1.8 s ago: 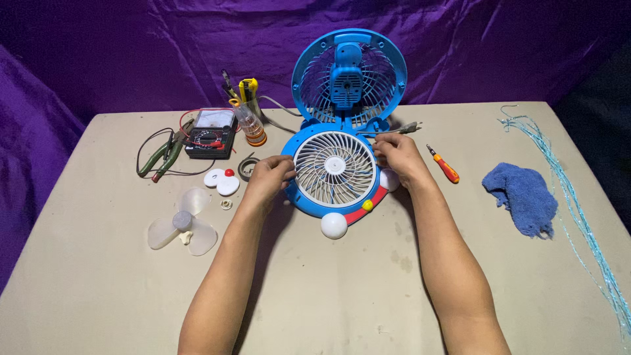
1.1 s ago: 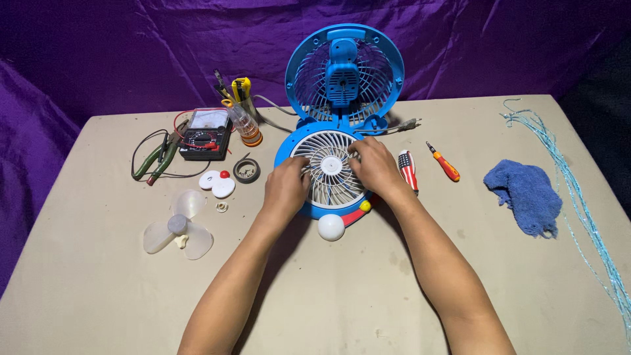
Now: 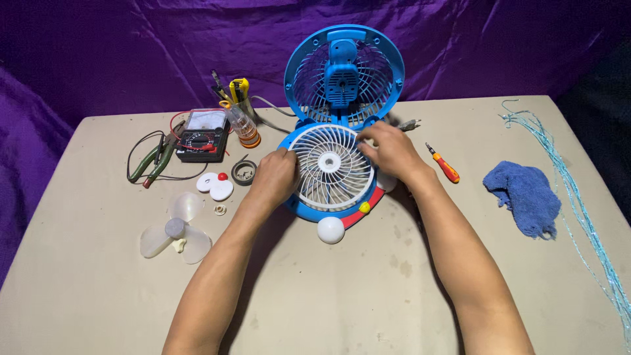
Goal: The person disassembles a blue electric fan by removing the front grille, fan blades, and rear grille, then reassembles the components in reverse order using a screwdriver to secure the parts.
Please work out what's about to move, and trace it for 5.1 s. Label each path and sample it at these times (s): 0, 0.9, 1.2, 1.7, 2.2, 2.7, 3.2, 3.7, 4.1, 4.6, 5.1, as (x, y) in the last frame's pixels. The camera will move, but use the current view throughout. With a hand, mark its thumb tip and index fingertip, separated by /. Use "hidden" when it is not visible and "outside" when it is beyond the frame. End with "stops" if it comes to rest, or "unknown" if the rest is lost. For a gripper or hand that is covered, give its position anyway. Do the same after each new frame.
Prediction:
white round fan grille: (329, 166) (255, 159) (210, 172) (188, 179) (190, 185) stops
blue spoked fan ring with red trim: (329, 175) (329, 175) (329, 175) (329, 175) (329, 175) (329, 175) (329, 175) (329, 175) (329, 174) (329, 162) (341, 129)
white dome cap: (331, 230) (331, 230) (331, 230) (331, 230) (331, 230) (331, 230) (331, 230) (331, 230) (331, 230) (327, 227) (314, 189)
left hand: (294, 167)/(291, 164) (201, 168)/(198, 154) (153, 185)/(150, 174) (136, 199)/(135, 188) (141, 204)/(137, 197) (200, 162)/(202, 148) (302, 161)/(306, 149) (321, 167)/(323, 159) (325, 176)/(321, 159) (323, 174)/(330, 156) (318, 148)/(318, 126)
right hand: (360, 147)/(360, 137) (296, 141)/(288, 133) (252, 152)/(252, 145) (228, 158)/(224, 153) (231, 162)/(228, 156) (288, 149)/(281, 145) (458, 275)/(454, 272) outside (358, 153)/(359, 147) (364, 150)/(375, 133) (385, 129)/(397, 119)

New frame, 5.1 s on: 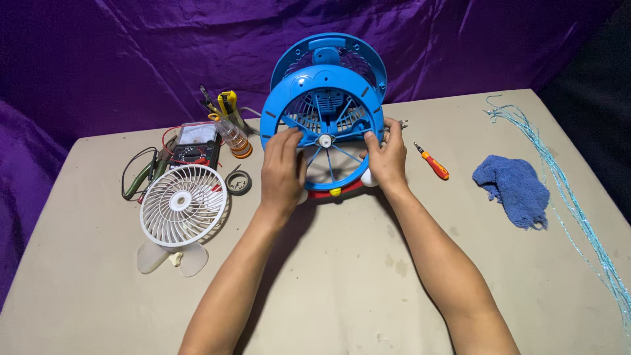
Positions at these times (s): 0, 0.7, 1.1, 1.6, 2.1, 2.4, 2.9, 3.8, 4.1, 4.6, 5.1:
blue spoked fan ring with red trim: (323, 135) (317, 138) (315, 141) (319, 134) (326, 124) (325, 119) (321, 106) (342, 123) (342, 126) (343, 149) (335, 157)
white dome cap: (302, 196) hidden hidden hidden (286, 182) (284, 181) (301, 181) (310, 184) (344, 149) (298, 169) (216, 199)
white dome cap: (369, 178) (360, 184) (359, 183) (360, 179) (367, 177) (373, 172) (384, 146) (395, 176) (388, 185) (379, 198) (371, 209)
left hand: (301, 155)/(299, 134) (304, 156)/(300, 141) (307, 156)/(304, 144) (294, 155)/(290, 142) (278, 151)/(280, 148) (275, 148)/(277, 145) (286, 153)/(283, 150) (294, 157)/(296, 152) (293, 160)/(297, 155) (288, 178)/(291, 169) (288, 187)/(295, 177)
right hand: (367, 133)/(378, 122) (360, 140)/(372, 130) (356, 144)/(364, 135) (361, 139)/(366, 134) (371, 131)/(372, 131) (377, 124)/(390, 113) (304, 199)/(310, 170) (313, 206)/(309, 168) (362, 143)/(335, 145) (314, 168)/(295, 163) (214, 217)/(212, 187)

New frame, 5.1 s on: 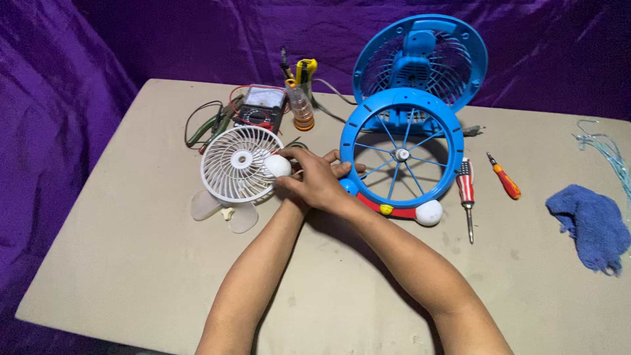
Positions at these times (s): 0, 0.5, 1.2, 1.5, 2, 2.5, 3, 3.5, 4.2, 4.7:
blue spoked fan ring with red trim: (402, 152) (393, 152) stops
white dome cap: (278, 166) (253, 170) (249, 173) stops
white dome cap: (428, 213) (422, 209) (419, 210) (422, 209) (424, 206) (424, 204) (427, 205) (436, 195) (344, 179) (278, 171)
left hand: (349, 171)/(357, 162) (341, 164)/(343, 160) (342, 165)/(344, 164) (338, 164)/(343, 158) (344, 161)/(346, 161) (345, 161)/(331, 154) (419, 213)/(428, 197) (422, 207)/(428, 187) (306, 176)/(300, 157) (252, 182)/(240, 159)
right hand: (278, 183)/(281, 153) (255, 183)/(261, 161) (273, 176)/(275, 163) (342, 170)/(346, 161) (421, 202)/(434, 192) (417, 216)/(435, 194) (420, 216)/(437, 194) (433, 210)/(446, 188) (361, 172)/(340, 178) (290, 163)/(275, 171)

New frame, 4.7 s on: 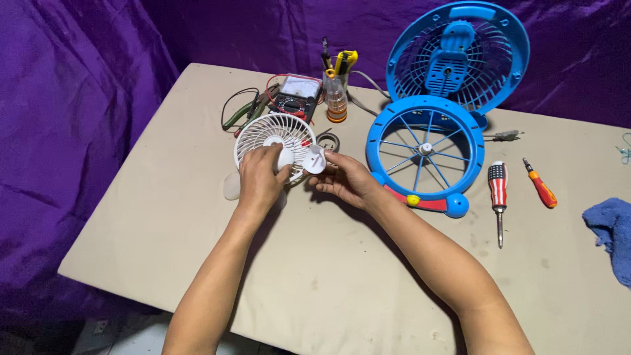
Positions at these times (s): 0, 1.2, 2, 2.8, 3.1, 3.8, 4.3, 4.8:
blue spoked fan ring with red trim: (425, 152) (425, 152) (425, 152) (425, 157) (426, 157) (443, 133) (458, 118) (442, 120)
white dome cap: (282, 158) (228, 211) (233, 217) stops
white dome cap: (314, 160) (254, 216) (259, 221) stops
left hand: (289, 168)/(279, 145) (231, 223)/(222, 199) (343, 177)/(344, 160) (416, 213)/(420, 195) (418, 213)/(424, 198) (436, 206)/(440, 187) (422, 183)/(428, 161) (408, 184)/(412, 167)
right hand: (328, 152)/(312, 159) (254, 234)/(256, 203) (390, 186)/(391, 176) (467, 195)/(473, 187) (484, 194)/(510, 183) (504, 183)/(486, 188) (463, 191)/(443, 184) (475, 187)/(481, 175)

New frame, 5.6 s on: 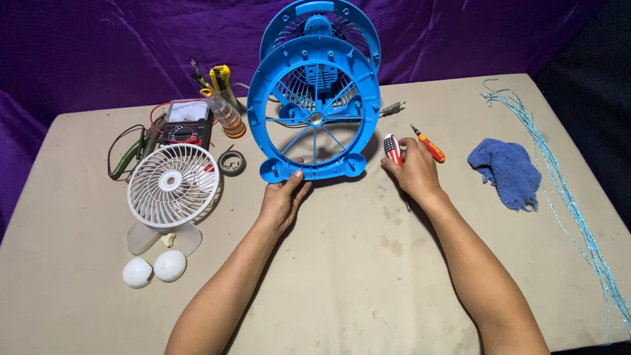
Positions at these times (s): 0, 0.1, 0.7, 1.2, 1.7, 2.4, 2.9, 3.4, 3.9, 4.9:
blue spoked fan ring with red trim: (314, 112) (317, 114) (318, 113) (314, 116) (313, 115) (301, 114) (297, 115) (290, 115) stops
stars-and-stripes screwdriver: (398, 168) (399, 167) (392, 156) (354, 165) (353, 165) (356, 162) (349, 168) (343, 171) stops
right hand: (383, 162)/(401, 145) (385, 161)/(401, 146) (394, 144)/(385, 140) (353, 173)/(375, 141) (353, 170)/(374, 144) (357, 167)/(379, 142) (366, 162)/(375, 156) (362, 179)/(360, 159) (361, 178)/(368, 161) (358, 187)/(361, 165)

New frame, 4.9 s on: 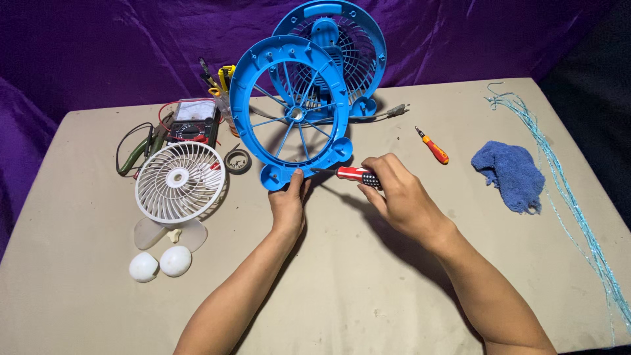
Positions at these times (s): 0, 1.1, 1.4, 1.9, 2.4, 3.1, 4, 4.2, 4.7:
blue spoked fan ring with red trim: (292, 111) (296, 113) (298, 112) (294, 112) (315, 104) (329, 110) (313, 125) (313, 128) (307, 131)
stars-and-stripes screwdriver: (348, 174) (344, 179) (346, 177) (345, 175) (403, 138) (419, 131) (390, 141) (371, 155) (355, 169)
left hand: (298, 171)/(295, 169) (298, 173)/(297, 172) (298, 172)/(296, 172) (294, 170)/(294, 171) (308, 170)/(309, 168) (335, 210)/(316, 199) (325, 197)/(315, 176) stops
right hand: (362, 187)/(365, 165) (355, 199)/(354, 178) (356, 181)/(367, 172) (365, 190)/(355, 171) (379, 152)/(389, 156) (396, 152)/(406, 154) (383, 155)/(401, 149) (381, 171)/(393, 156) (364, 172)/(370, 151)

